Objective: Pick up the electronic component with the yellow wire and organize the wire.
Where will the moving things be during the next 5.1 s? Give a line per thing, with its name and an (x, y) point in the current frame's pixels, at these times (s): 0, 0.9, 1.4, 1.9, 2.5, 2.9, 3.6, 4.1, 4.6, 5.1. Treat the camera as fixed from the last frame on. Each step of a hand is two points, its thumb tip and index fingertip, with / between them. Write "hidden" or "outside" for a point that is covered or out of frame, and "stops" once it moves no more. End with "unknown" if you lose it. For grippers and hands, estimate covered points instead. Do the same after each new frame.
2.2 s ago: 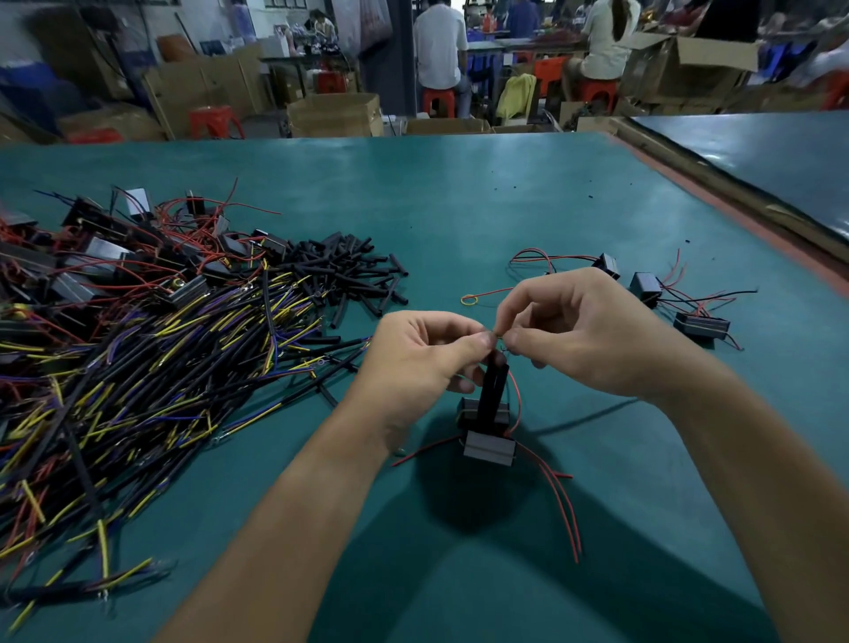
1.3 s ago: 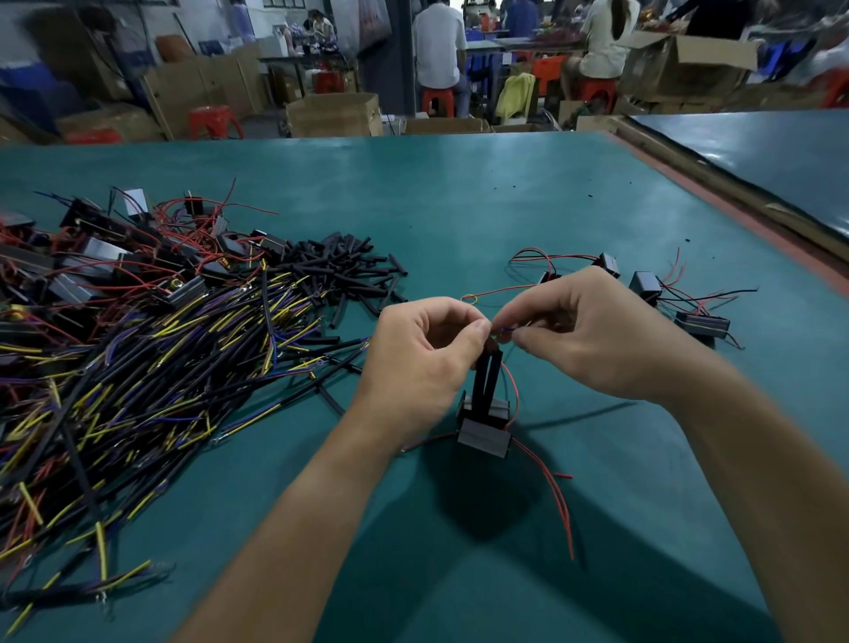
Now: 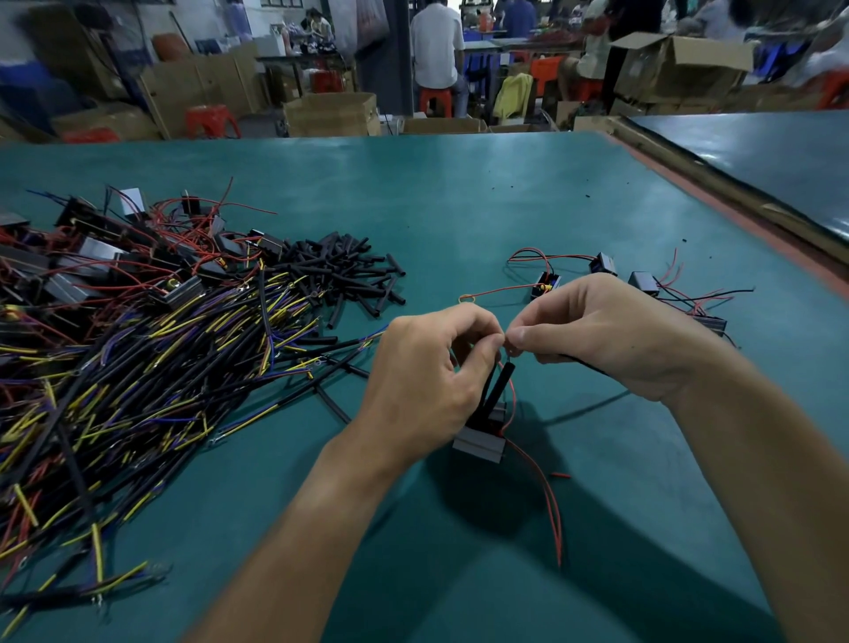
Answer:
pair of black modules with sleeved yellow-wire cable: (482, 431) (483, 432) (481, 430) (486, 433) (487, 428) (511, 389) (483, 391) (471, 395) stops
left hand: (497, 334)/(503, 347) (498, 337)/(501, 354) (489, 335)/(494, 348) (488, 359)/(487, 360) (474, 328)/(479, 340) (509, 371)/(509, 355) (476, 366)/(475, 367) (489, 347)/(485, 333) (493, 368)/(493, 351) (487, 341)/(490, 327)
right hand: (505, 336)/(505, 347) (499, 342)/(507, 362) (496, 328)/(496, 342) (492, 332)/(492, 345) (502, 329)/(488, 336) (520, 301)/(505, 304) (527, 324)/(509, 303) (524, 315)/(508, 298) (533, 311)/(509, 313) (525, 311)/(506, 320)

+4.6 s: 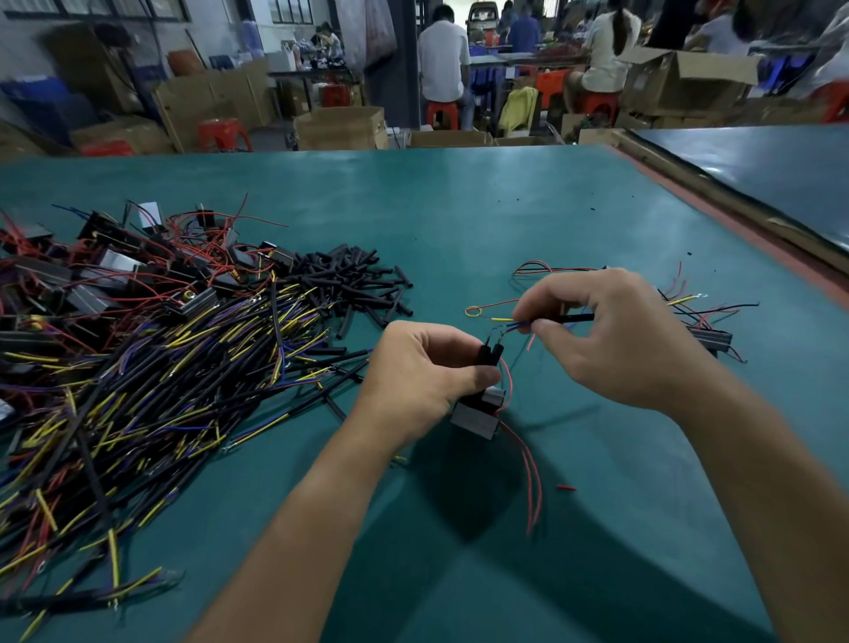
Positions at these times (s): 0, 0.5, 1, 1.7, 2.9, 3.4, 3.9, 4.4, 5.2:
pair of black modules with sleeved yellow-wire cable: (479, 406) (475, 407) (465, 404) (466, 412) (467, 414) (457, 419) (472, 420) (483, 418) (523, 411)
left hand: (497, 378)/(497, 362) (490, 352)/(494, 339) (487, 347)/(494, 335) (490, 347)/(500, 338) (489, 335)/(499, 325) (484, 332)/(489, 334) (459, 316)/(466, 321) (456, 317)/(465, 319) (460, 326)/(466, 321)
right hand: (535, 323)/(512, 325) (528, 324)/(509, 332) (525, 322)/(505, 331) (518, 327)/(503, 333) (512, 331)/(497, 325) (526, 319)/(517, 315) (523, 293)/(526, 310) (463, 350)/(466, 376) (476, 344)/(491, 357)

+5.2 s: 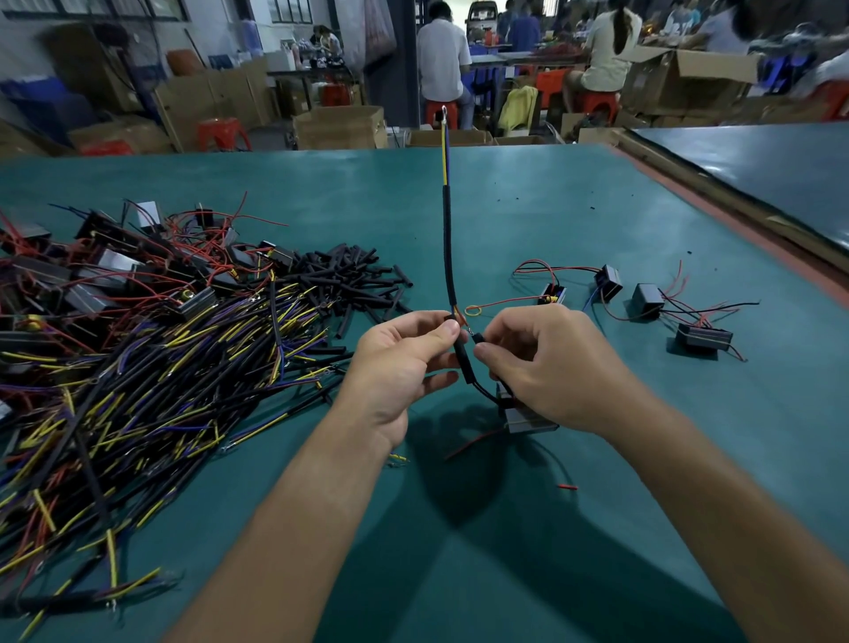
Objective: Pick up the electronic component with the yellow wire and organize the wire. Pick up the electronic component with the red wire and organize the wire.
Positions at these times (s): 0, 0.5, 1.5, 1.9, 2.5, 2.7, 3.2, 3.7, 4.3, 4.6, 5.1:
pair of black modules with sleeved yellow-wire cable: (521, 411) (528, 418) (532, 421) (535, 426) (674, 324) (710, 345) (683, 360) (688, 365) stops
left hand: (459, 325)/(464, 321) (470, 333)/(471, 329) (479, 336)/(485, 327) (473, 325)/(473, 326) (462, 317)/(449, 352) (468, 322)/(455, 359) (469, 355)/(453, 335) (369, 345)/(361, 299) (267, 345)/(199, 256) (201, 303)/(170, 306) (157, 223)/(149, 220)
right hand: (474, 344)/(489, 357) (473, 336)/(489, 352) (484, 323)/(482, 335) (466, 350)/(470, 350) (644, 265)/(647, 255) (593, 309)/(585, 299) (523, 336)/(520, 323) (546, 329)/(545, 314) (552, 338)/(570, 312) (538, 341)/(544, 321) (522, 348)/(525, 341)

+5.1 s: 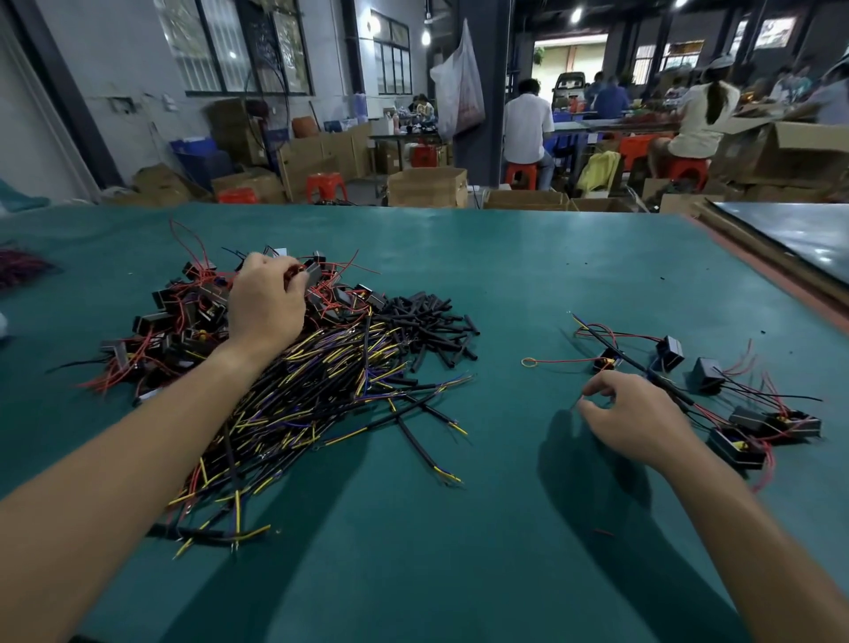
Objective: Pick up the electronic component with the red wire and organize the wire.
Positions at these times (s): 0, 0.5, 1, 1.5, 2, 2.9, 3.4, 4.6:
black box module with red and black wires: hidden (371, 249) (526, 384) (518, 446) (530, 455) (549, 470) (559, 472) (567, 499)
black box module with red wires and yellow part: hidden hidden hidden hidden (424, 413) (434, 429) (456, 455) (478, 470)
left hand: (302, 271)/(295, 268) (339, 227)/(365, 201) (512, 351)/(552, 335) (491, 390)/(543, 382) (528, 501)/(604, 479) (446, 380)/(448, 357) (479, 379)/(489, 372) (479, 388)/(480, 394)
right hand: (576, 403)/(580, 397) (572, 394)/(572, 398) (527, 400)/(522, 380) (560, 395)/(556, 398) (555, 423)/(527, 409) (533, 404)/(541, 414) (529, 406)/(535, 420) (528, 431)/(530, 429)

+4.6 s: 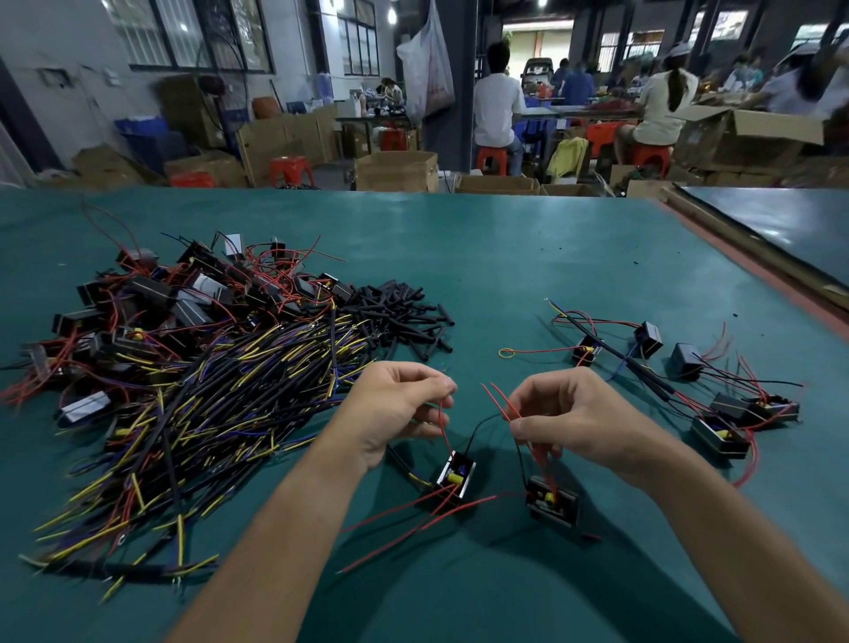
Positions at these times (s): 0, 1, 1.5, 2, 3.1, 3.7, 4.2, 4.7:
black box module with red and black wires: (552, 502) (545, 517) stops
black box module with red wires and yellow part: (455, 475) (463, 478) (463, 490) stops
left hand: (454, 385)/(456, 391) (489, 391)/(499, 400) (506, 418)/(511, 431) (515, 425)/(517, 432) (503, 413)/(506, 411) (507, 419)/(512, 419) stops
right hand: (509, 429)/(511, 428) (507, 399)/(511, 377) (507, 412)/(506, 421) (510, 419)/(515, 431) (504, 411)/(506, 407) (503, 403)/(502, 412) (511, 407)/(511, 410) (517, 414)/(523, 426)

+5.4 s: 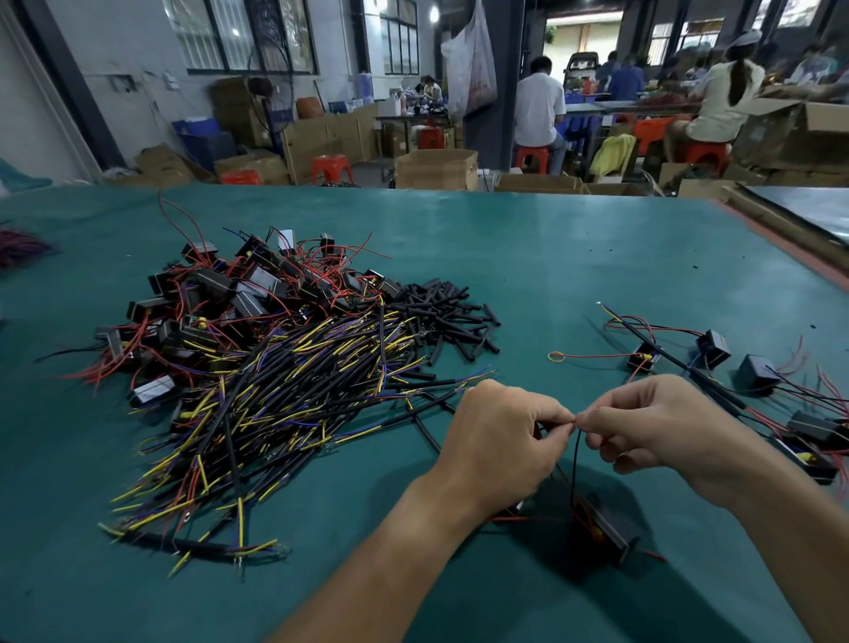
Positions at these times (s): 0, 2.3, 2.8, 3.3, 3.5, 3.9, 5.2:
black box module with red and black wires: (605, 528) hidden hidden (586, 536) (583, 540) (589, 540) (603, 543)
black box module with red wires and yellow part: (515, 505) hidden hidden (511, 498) (503, 495) (508, 496) (531, 496)
short black heat-shrink tubing: hidden hidden hidden (455, 308) (545, 328) (608, 403) (612, 401)
right hand: (572, 423)/(586, 446) (361, 415)/(358, 405) (411, 322)/(411, 325) (454, 305)/(461, 315) (539, 305)/(525, 302) (558, 412)/(565, 433) (601, 350)/(573, 367)

